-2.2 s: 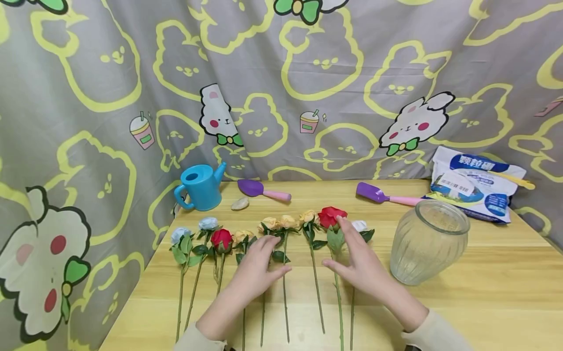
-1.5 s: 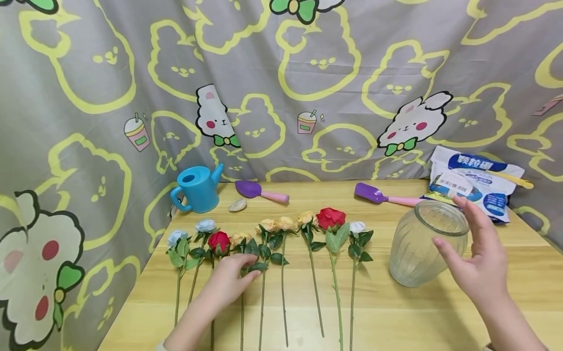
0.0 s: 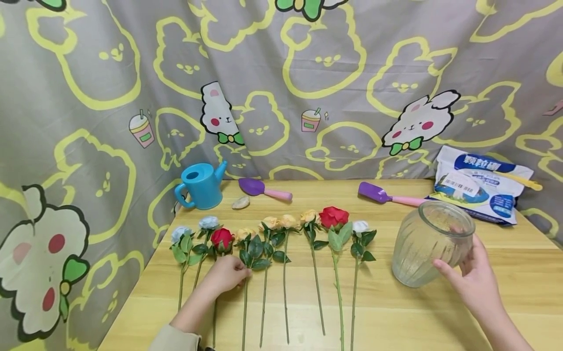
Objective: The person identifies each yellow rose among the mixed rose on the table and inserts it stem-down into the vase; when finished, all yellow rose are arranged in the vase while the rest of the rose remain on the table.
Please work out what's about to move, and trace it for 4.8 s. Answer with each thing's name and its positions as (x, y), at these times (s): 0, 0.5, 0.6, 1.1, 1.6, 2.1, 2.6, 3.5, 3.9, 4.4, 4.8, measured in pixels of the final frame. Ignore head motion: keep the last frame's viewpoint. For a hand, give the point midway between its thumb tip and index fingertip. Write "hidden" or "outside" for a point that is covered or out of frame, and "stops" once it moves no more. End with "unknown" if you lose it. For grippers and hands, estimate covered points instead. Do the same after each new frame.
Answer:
yellow rose with leaves: (246, 277) (250, 259) (256, 249) (312, 177) (380, 116) (418, 173) (424, 200) (434, 215) stops
left hand: (246, 278) (251, 258) (256, 248) (313, 171) (385, 119) (425, 167) (431, 197) (433, 198) (336, 191) (257, 238) (266, 260)

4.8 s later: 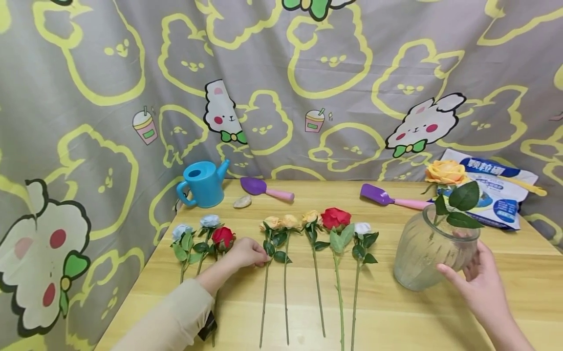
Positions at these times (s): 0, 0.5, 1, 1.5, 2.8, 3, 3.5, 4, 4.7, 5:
yellow rose with leaves: (267, 268) (268, 270) (266, 247) (308, 184) (430, 199) (433, 204) (435, 212) (436, 214) stops
left hand: (268, 261) (270, 261) (268, 238) (310, 175) (433, 195) (436, 200) (442, 200) (441, 197) (417, 199) (321, 209)

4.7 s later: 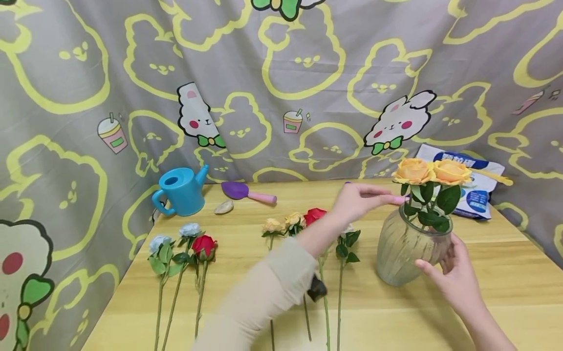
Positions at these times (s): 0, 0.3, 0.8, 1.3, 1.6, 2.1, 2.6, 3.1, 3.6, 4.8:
yellow rose with bare stem: (270, 248) (270, 248) (270, 248) (269, 276) (269, 275) (270, 233) (301, 181) (350, 149) (392, 191) (407, 216)
left hand: (393, 197) (301, 211) (266, 254) (273, 259) (272, 257) (269, 211) (291, 162) (340, 135) (387, 176) (399, 197)

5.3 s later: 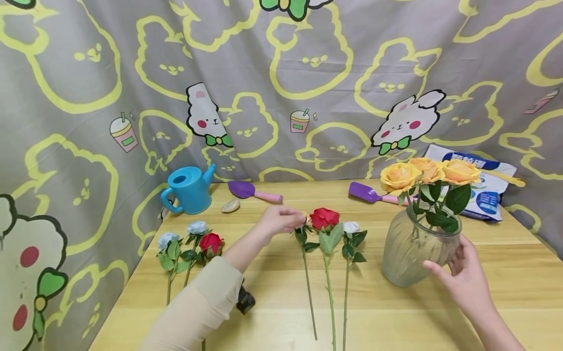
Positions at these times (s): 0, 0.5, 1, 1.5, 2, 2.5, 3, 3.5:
yellow rose with leaves: (306, 265) (307, 265) (312, 268) (307, 262) (327, 216) (366, 160) (388, 175) (406, 194)
left hand: (305, 217) (306, 254) (313, 259) (305, 248) (326, 208) (361, 148) (384, 162) (405, 185)

